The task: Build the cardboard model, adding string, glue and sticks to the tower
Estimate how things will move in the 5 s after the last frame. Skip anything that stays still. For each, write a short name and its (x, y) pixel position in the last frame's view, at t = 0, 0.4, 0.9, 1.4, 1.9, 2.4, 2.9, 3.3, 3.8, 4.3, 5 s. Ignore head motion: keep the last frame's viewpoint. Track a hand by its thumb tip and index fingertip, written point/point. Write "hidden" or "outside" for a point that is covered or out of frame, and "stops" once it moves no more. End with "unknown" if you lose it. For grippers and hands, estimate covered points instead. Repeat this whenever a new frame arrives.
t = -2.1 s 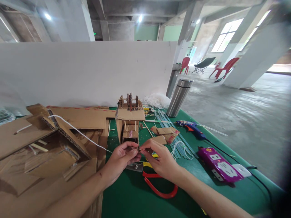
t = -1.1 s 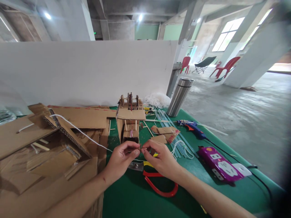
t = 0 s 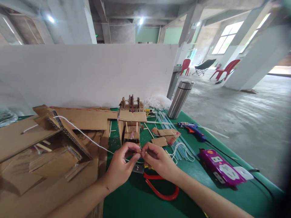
left hand: (140, 153)/(139, 151) (141, 154)/(137, 143) (140, 152)/(140, 153) (139, 152)/(139, 154) (140, 153)/(140, 156) (139, 155)/(139, 155) (139, 153)/(139, 153) (138, 153)/(140, 155) (142, 156)/(142, 154) (139, 156)/(142, 158) (139, 154)/(140, 156)
right hand: (139, 152)/(143, 157) (141, 151)/(143, 157) (140, 150)/(143, 156) (140, 152)/(142, 160) (140, 151)/(143, 158) (139, 151)/(142, 160) (142, 149)/(144, 157) (141, 152)/(142, 161) (141, 150)/(143, 162) (141, 154)/(142, 162) (140, 152)/(144, 155)

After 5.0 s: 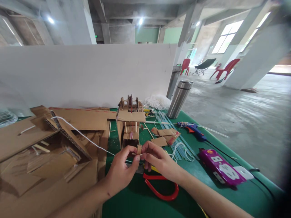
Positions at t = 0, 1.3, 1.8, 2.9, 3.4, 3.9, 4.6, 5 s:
right hand: (139, 153)/(143, 155) (142, 158)/(141, 157) (143, 155)/(143, 158) (143, 156)/(142, 158) (142, 157)/(143, 161) (144, 157)/(142, 161) (142, 157)/(136, 154) (142, 158)/(135, 155)

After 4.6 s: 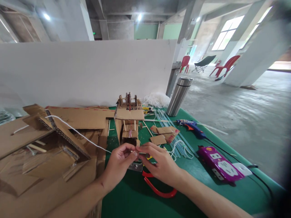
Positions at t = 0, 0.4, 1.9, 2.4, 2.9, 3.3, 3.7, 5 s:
small cardboard strip: (138, 145) (137, 146) (142, 169) (141, 169) (140, 166) (137, 163) (138, 162) (141, 167)
right hand: (141, 156)/(135, 152) (141, 156)/(134, 153) (141, 155)/(140, 158) (139, 154)/(141, 162) (138, 157)/(143, 161) (139, 156)/(147, 165) (140, 155)/(149, 166) (138, 156)/(143, 161)

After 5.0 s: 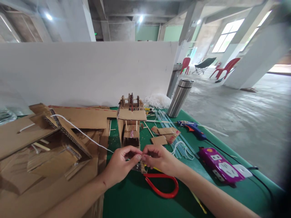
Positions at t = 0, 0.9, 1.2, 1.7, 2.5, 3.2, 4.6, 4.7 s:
left hand: (141, 155)/(142, 155) (142, 158)/(142, 157) (143, 158)/(142, 157) (143, 156)/(141, 157) (141, 158)/(142, 161) (142, 156)/(143, 158) stops
right hand: (139, 156)/(144, 161) (140, 158)/(145, 162) (140, 159)/(145, 162) (139, 160)/(143, 161) (140, 163)/(145, 167) (139, 164)/(144, 164) (140, 158)/(143, 161) (140, 159)/(143, 161)

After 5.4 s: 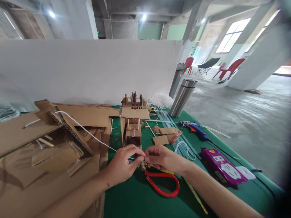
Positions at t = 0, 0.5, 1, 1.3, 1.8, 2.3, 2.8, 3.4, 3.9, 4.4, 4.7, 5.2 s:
small cardboard strip: (144, 165) (143, 164) (142, 163) (140, 162) (140, 158) (143, 165) (143, 171) (144, 171) (143, 168) (146, 171) (142, 162) (142, 157)
short wooden stick: (145, 157) (144, 155) (143, 155) (141, 152) (140, 152) (141, 157) (145, 164) (142, 163) (144, 161) (141, 159) (140, 159) (139, 155)
left hand: (143, 155)/(146, 159) (142, 154)/(144, 157) (140, 154)/(143, 155) (142, 152)/(140, 155) (143, 152)/(139, 159) (143, 155)/(139, 162) (143, 164)/(141, 170) (144, 165)/(140, 170) (142, 162)/(141, 168) (144, 165)/(142, 171) (143, 158)/(139, 162) (143, 155)/(141, 156)
right hand: (142, 159)/(147, 163) (142, 157)/(145, 161) (141, 156)/(144, 161) (144, 154)/(142, 157) (143, 155)/(141, 157) (143, 159)/(142, 163) (145, 171)/(146, 171) (143, 170)/(146, 170) (143, 166)/(145, 167) (146, 172)/(146, 173) (144, 161)/(142, 163) (144, 157)/(142, 158)

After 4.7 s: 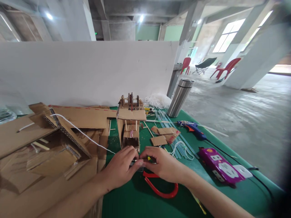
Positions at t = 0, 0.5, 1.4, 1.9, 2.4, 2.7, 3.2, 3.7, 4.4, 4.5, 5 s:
small cardboard strip: (140, 163) (140, 158) (140, 158) (140, 157) (139, 156) (139, 156) (139, 153) (140, 157) (140, 158) (140, 156) (141, 156)
short wooden stick: (138, 160) (137, 156) (138, 154) (137, 154) (140, 154) (140, 154) (142, 153) (144, 159) (143, 159) (143, 158) (139, 154)
left hand: (141, 160)/(137, 164) (141, 156)/(139, 157) (141, 155)/(138, 157) (141, 156)/(140, 154) (142, 153)/(138, 154) (144, 154)/(137, 154) (141, 153)/(135, 151) (140, 160)/(134, 155) (142, 160)/(137, 154) (141, 158)/(136, 153) (142, 155)/(140, 152)
right hand: (142, 162)/(141, 164) (143, 158)/(140, 159) (142, 156)/(143, 161) (143, 156)/(143, 159) (143, 156)/(140, 155) (143, 156)/(138, 155) (140, 159)/(136, 152) (141, 160)/(137, 157) (142, 160)/(138, 158) (142, 160)/(141, 157) (144, 156)/(144, 160)

